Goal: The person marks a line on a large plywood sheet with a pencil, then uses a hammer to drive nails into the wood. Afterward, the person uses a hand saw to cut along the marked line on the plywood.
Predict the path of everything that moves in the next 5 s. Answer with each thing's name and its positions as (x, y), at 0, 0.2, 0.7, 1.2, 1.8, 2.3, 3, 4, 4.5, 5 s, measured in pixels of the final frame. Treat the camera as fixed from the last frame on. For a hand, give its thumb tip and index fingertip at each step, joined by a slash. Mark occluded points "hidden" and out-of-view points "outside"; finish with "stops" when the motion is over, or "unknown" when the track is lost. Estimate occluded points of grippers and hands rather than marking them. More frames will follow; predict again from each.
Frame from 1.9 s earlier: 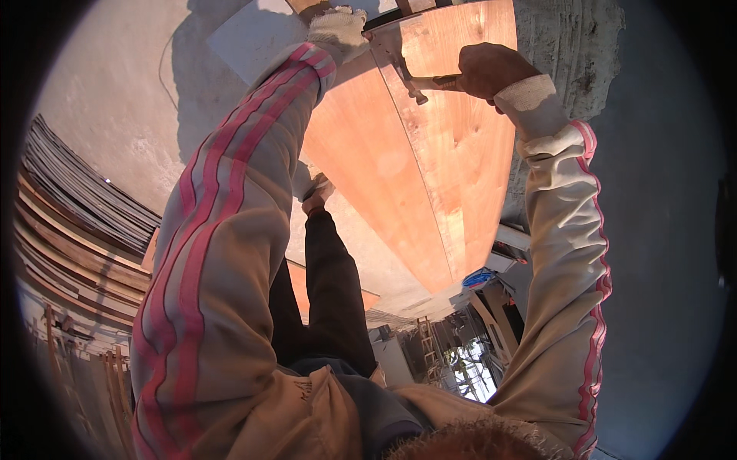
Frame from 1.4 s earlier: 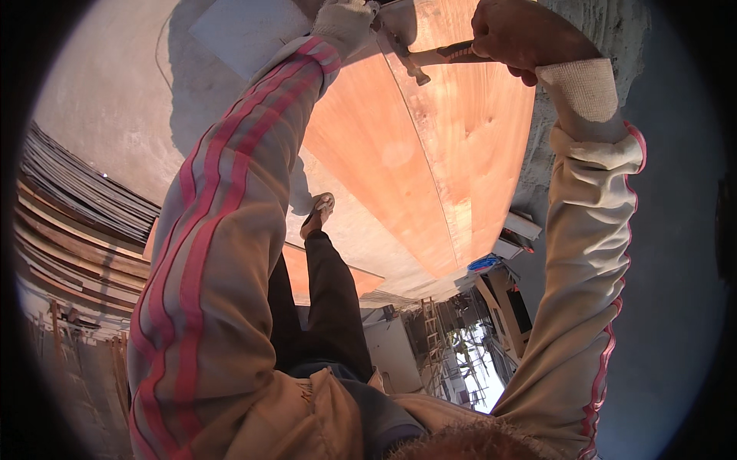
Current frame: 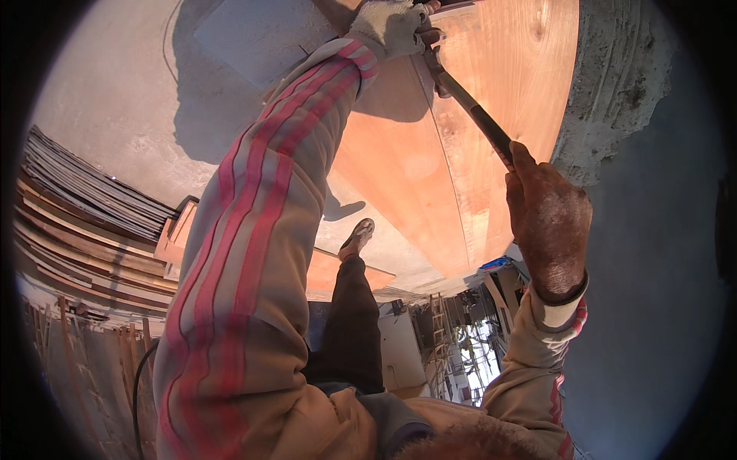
claw hammer with orange and black handle: (466, 102) (467, 107) (467, 102) (463, 104) (470, 103) (463, 104) (467, 106) (440, 194) (436, 279) (461, 296)
left hand: (433, 27)/(432, 8) (424, 37)/(421, 16) (416, 29)/(417, 22) (433, 39)/(435, 13) (425, 23)/(417, 23) (423, 34)/(424, 29) (424, 25)/(412, 23) (425, 39)/(443, 21) (425, 230)/(431, 229) (438, 275)/(433, 274)
right hand: (516, 175)/(520, 150) (515, 168)/(520, 155) (514, 161)/(505, 128) (511, 165)/(504, 134) (512, 156)/(505, 115) (512, 173)/(507, 135) (518, 159)/(512, 129) (473, 278)/(476, 247) (436, 304)/(441, 292) (445, 315)/(444, 303)

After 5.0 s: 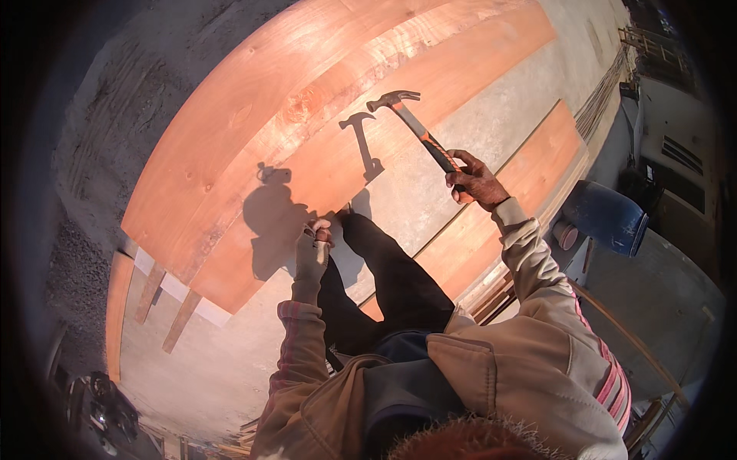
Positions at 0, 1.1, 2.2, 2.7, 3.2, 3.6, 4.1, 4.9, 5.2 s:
claw hammer with orange and black handle: (421, 133) (460, 36) (443, 55) (455, 42) (455, 45) (454, 43) (451, 44) (517, 96) (554, 103)
left hand: (318, 228)/(327, 225) (421, 54)/(404, 46) (404, 64)/(401, 57) (416, 87)/(408, 91) (442, 38)/(453, 47) (445, 37)/(452, 43) (443, 43)/(446, 48) (480, 59)/(474, 64) (529, 64)/(523, 62)
right hand: (449, 177)/(445, 160) (464, 40)/(465, 43) outside/(433, 5) (503, 20)/(473, 20) (489, 10)/(458, 17) (512, 8)/(480, 4) (460, 49)/(460, 52) (543, 138)/(540, 123) (570, 140)/(564, 127)

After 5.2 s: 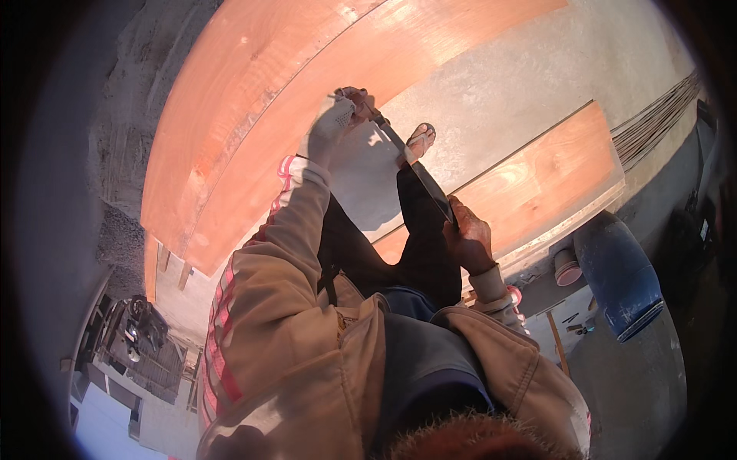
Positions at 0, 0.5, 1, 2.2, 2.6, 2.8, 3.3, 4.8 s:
claw hammer with orange and black handle: (415, 164) (531, 165) (581, 72) hidden outside outside outside (617, 22)
long narrow plywood strip: (288, 63) (288, 63) (288, 63) (288, 63) (288, 63) (288, 63) (288, 63) (360, 51)
left hand: (361, 100)/(363, 94) (525, 27)/(522, 34) outside outside outside outside outside outside
right hand: (449, 224)/(452, 198) (533, 215)/(534, 198) (593, 128)/(584, 120) unknown

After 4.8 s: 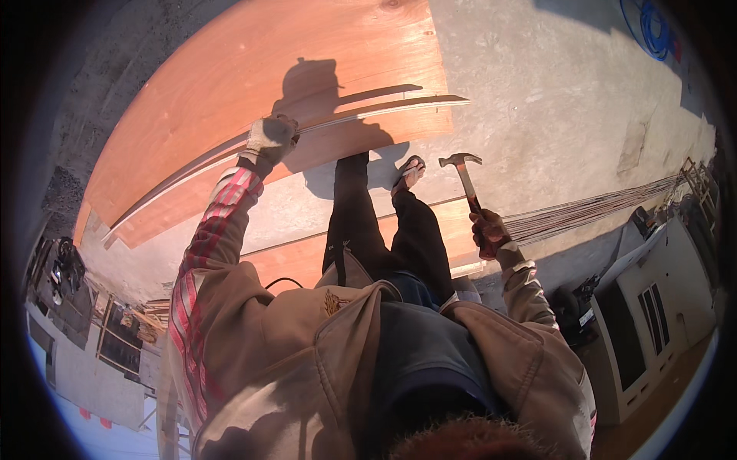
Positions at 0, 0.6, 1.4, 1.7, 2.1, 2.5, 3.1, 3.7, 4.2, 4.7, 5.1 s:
claw hammer with orange and black handle: (470, 193) (597, 235) (660, 289) (688, 228) (713, 181) hidden hidden hidden hidden hidden (643, 32)
long narrow plywood strip: (248, 143) (395, 166) (533, 189) (442, 142) (496, 99) (554, 52) (618, 33) outside outside outside outside
left hand: (296, 134)/(289, 131) (453, 179)/(453, 170) (571, 166)/(544, 155) (324, 234)/(335, 238) (403, 126)/(405, 125) (507, 37)/(512, 50) outside outside outside outside outside
right hand: (477, 216)/(475, 215) (547, 217)/(545, 215) (625, 208)/(619, 207) (649, 171)/(643, 173) (678, 154)/(673, 152) (698, 125)/(694, 122) unknown

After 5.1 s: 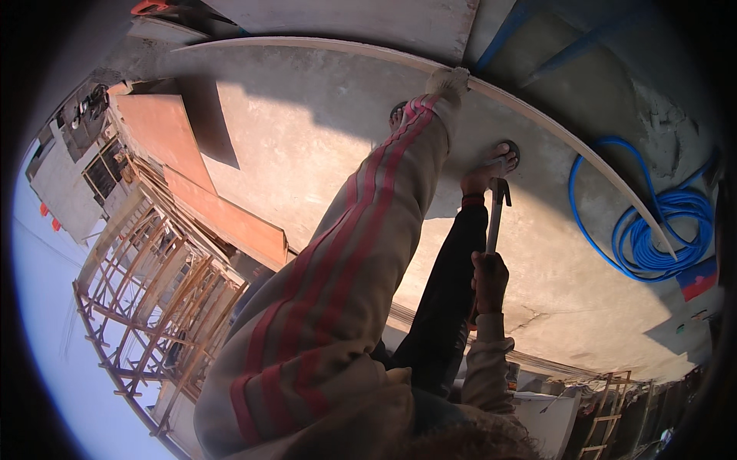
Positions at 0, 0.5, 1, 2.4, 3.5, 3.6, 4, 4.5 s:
claw hammer with orange and black handle: (493, 230) (512, 243) (493, 237) (285, 91) (268, 144) stops
long narrow plywood strip: (449, 75) (312, 44) stops
left hand: (465, 68)/(461, 82) (419, 84)/(425, 92) (394, 78)/(405, 81) (371, 239)/(368, 227) (183, 309)/(184, 296) (152, 354)/(144, 346) (154, 423)/(146, 427) (153, 418)/(144, 421)
right hand: (477, 254)/(479, 262) (495, 258)/(496, 264) (480, 254)/(483, 262) (394, 52)/(401, 44) (594, 153)/(589, 150) (537, 107)/(538, 114) (379, 193)/(383, 189) (384, 147)/(390, 148)

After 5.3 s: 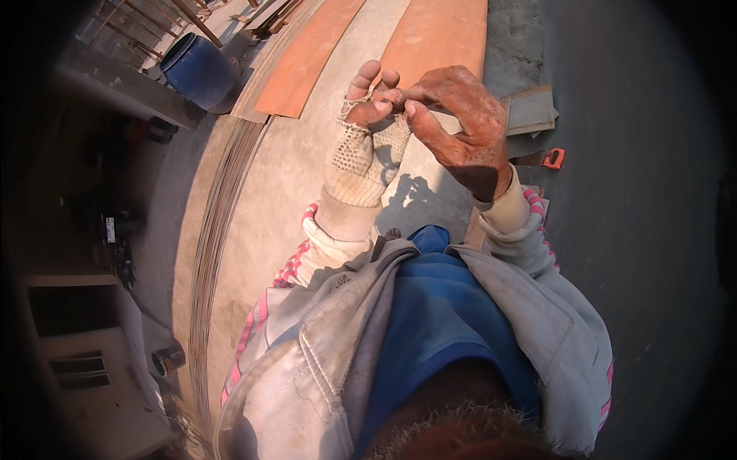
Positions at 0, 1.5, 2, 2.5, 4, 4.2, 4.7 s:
left hand: (384, 107)/(372, 70) (441, 93)/(426, 64) (463, 86)/(445, 59) (468, 74)/(452, 53) (398, 55)/(401, 54) (379, 73)/(383, 72) (378, 85)/(379, 90)
right hand: (417, 108)/(416, 97) (463, 99)/(467, 90) (479, 93)/(486, 87) (484, 80)/(489, 77) (489, 161)/(488, 164) (499, 129)/(499, 132) (487, 117)/(490, 122)

